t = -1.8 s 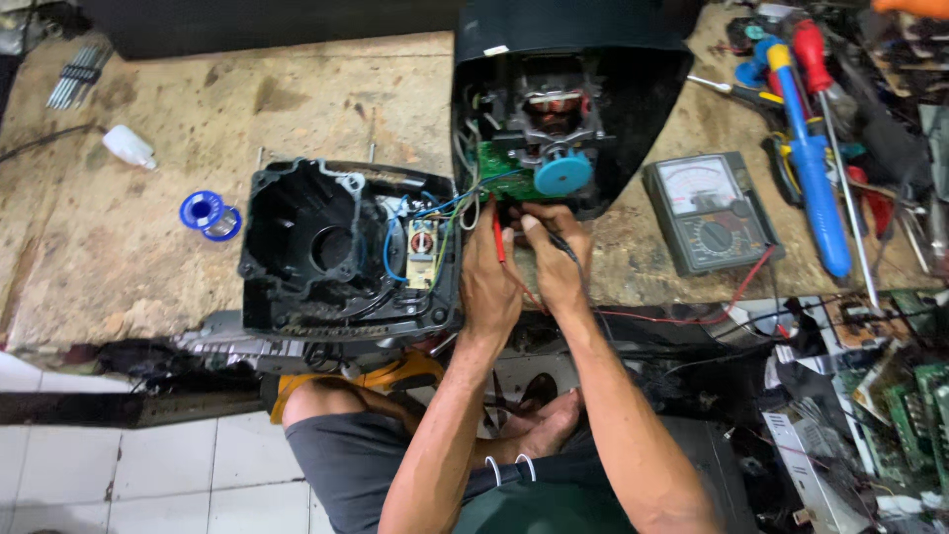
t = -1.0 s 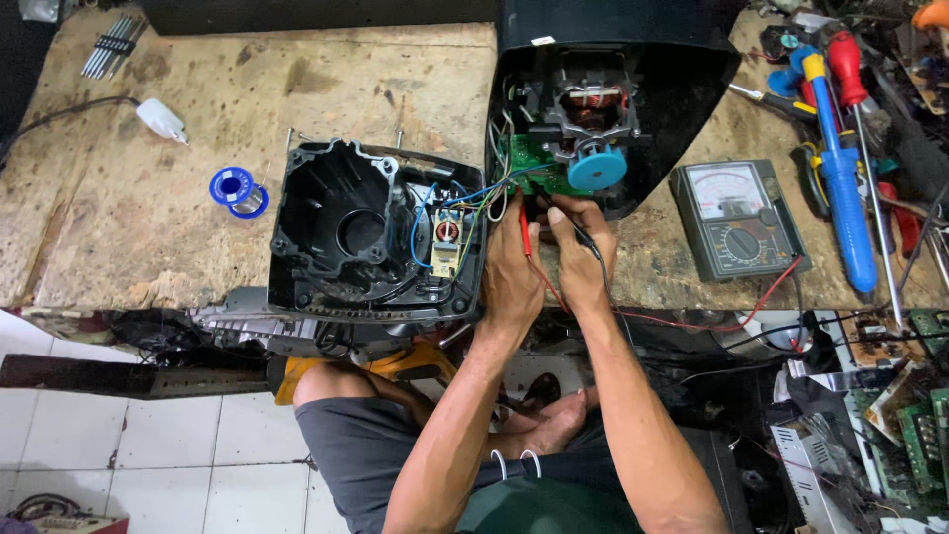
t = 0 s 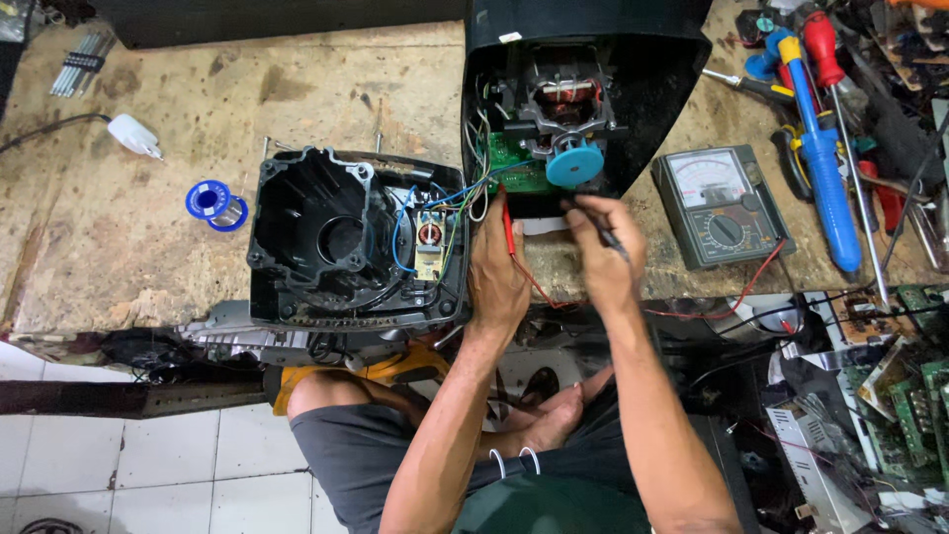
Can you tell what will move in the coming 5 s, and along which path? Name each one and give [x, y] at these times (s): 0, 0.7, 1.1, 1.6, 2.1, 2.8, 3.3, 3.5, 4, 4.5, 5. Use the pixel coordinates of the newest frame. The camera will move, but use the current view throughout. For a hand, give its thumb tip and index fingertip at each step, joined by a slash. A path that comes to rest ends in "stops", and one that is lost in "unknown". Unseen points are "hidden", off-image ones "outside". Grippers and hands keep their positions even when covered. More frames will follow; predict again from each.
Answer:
red multimeter probe: [507, 228] [523, 235] [523, 234] [512, 227] [539, 228] [577, 229] [555, 209] stops
black multimeter probe: [605, 233] [624, 238] [627, 228] [612, 216] [638, 213] [674, 209] [659, 210] stops
left hand: [518, 224]/[505, 188] [533, 232]/[526, 198] [532, 236]/[526, 203] [532, 236]/[524, 202] [812, 383]/[829, 369] [587, 229]/[586, 200] [567, 208]/[568, 178] stops

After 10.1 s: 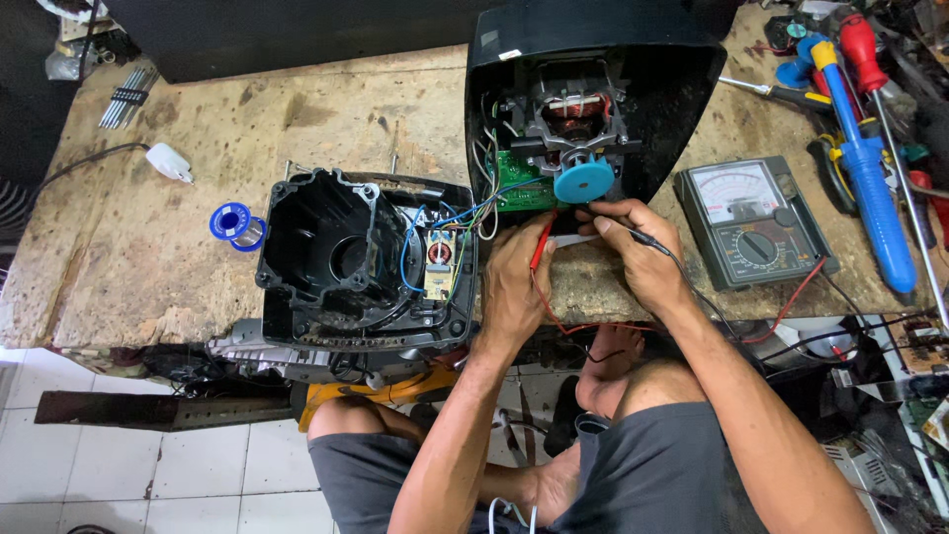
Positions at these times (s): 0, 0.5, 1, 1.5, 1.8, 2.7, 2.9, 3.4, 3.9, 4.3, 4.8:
red multimeter probe: [540, 246] [540, 244] [542, 244] [544, 243] [545, 245] [554, 250] [555, 248] [557, 253] stops
left hand: [552, 239]/[557, 215] [551, 240]/[555, 216] [553, 239]/[557, 211] [556, 239]/[562, 212] [559, 241]/[563, 211] [570, 246]/[573, 222] [570, 246]/[574, 220] stops
right hand: [598, 221]/[591, 205] [600, 221]/[593, 207] [600, 222]/[593, 209] [600, 221]/[591, 208] [614, 216]/[605, 204] stops

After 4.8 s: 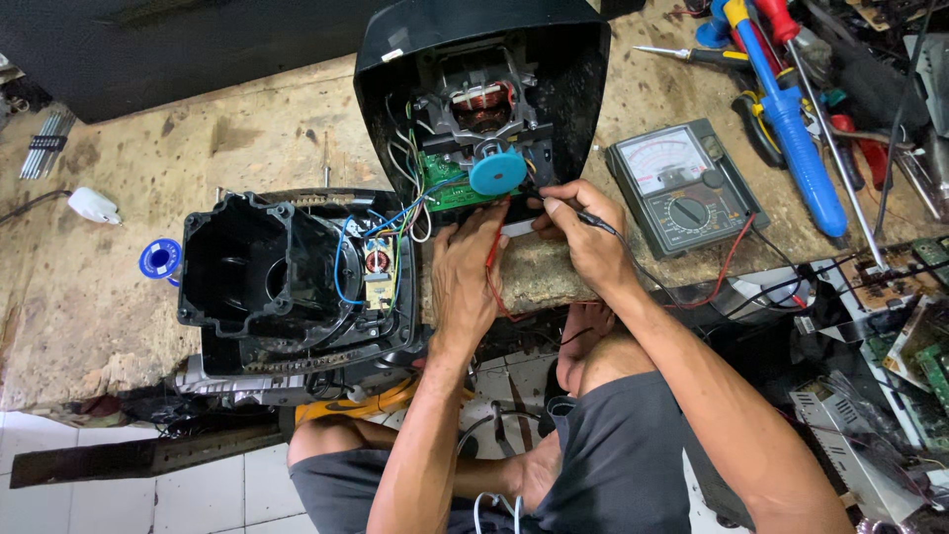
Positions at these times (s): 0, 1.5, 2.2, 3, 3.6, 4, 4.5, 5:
red multimeter probe: [494, 249] [488, 248] [488, 252] [474, 261] [445, 247] [445, 246] [441, 231] [443, 239]
black multimeter probe: [589, 218] [590, 217] [591, 218] [588, 216] [519, 243] [485, 229] [489, 229] [481, 229]
left hand: [506, 236]/[510, 210] [502, 239]/[504, 208] [500, 240]/[503, 208] [483, 244]/[483, 213] [451, 237]/[431, 193] [448, 236]/[429, 192] [451, 214]/[420, 169] [444, 225]/[428, 182]
right hand: [548, 200]/[539, 191] [547, 201]/[540, 193] [545, 204]/[537, 194] [550, 202]/[543, 195] [483, 232]/[474, 211] [455, 220]/[443, 202] [476, 221]/[454, 195] [467, 219]/[443, 196]

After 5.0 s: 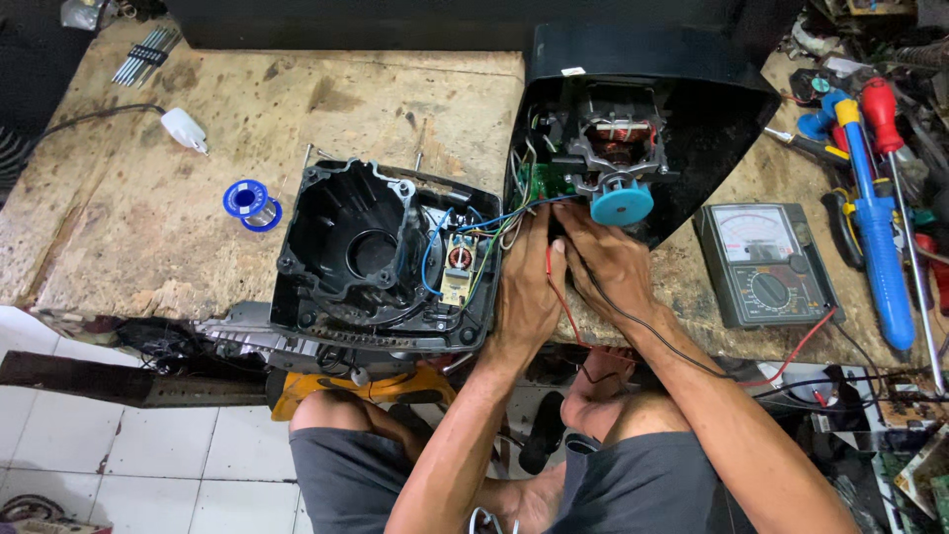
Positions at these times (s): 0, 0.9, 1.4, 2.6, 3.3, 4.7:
red multimeter probe: [549, 255] [550, 257] [547, 238] [541, 235] [546, 227] [545, 239]
black multimeter probe: [577, 254] [575, 254] [575, 251] [590, 259] [591, 253] [608, 255]
left hand: [555, 242]/[550, 196] [555, 247]/[553, 203] [556, 269]/[558, 237] [553, 263]/[549, 219] [557, 262]/[554, 218] [552, 266]/[553, 232]
right hand: [563, 240]/[549, 212] [559, 239]/[548, 210] [563, 242]/[548, 213] [563, 245]/[560, 225] [566, 242]/[562, 214] [583, 239]/[580, 222]

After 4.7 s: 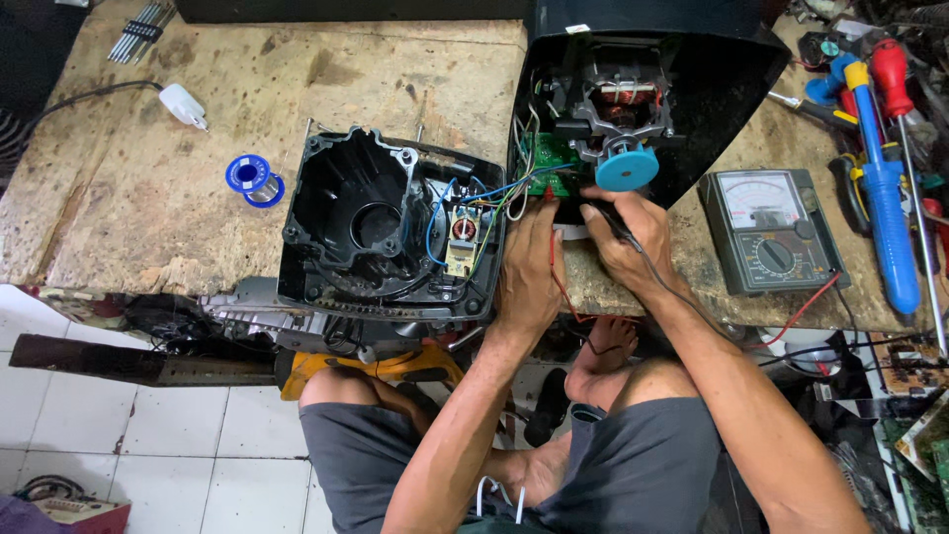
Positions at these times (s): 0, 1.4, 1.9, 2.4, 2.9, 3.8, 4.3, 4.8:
red multimeter probe: [550, 206] [554, 210] [554, 211] [554, 211] [557, 211] [556, 213] [556, 215] [557, 224]

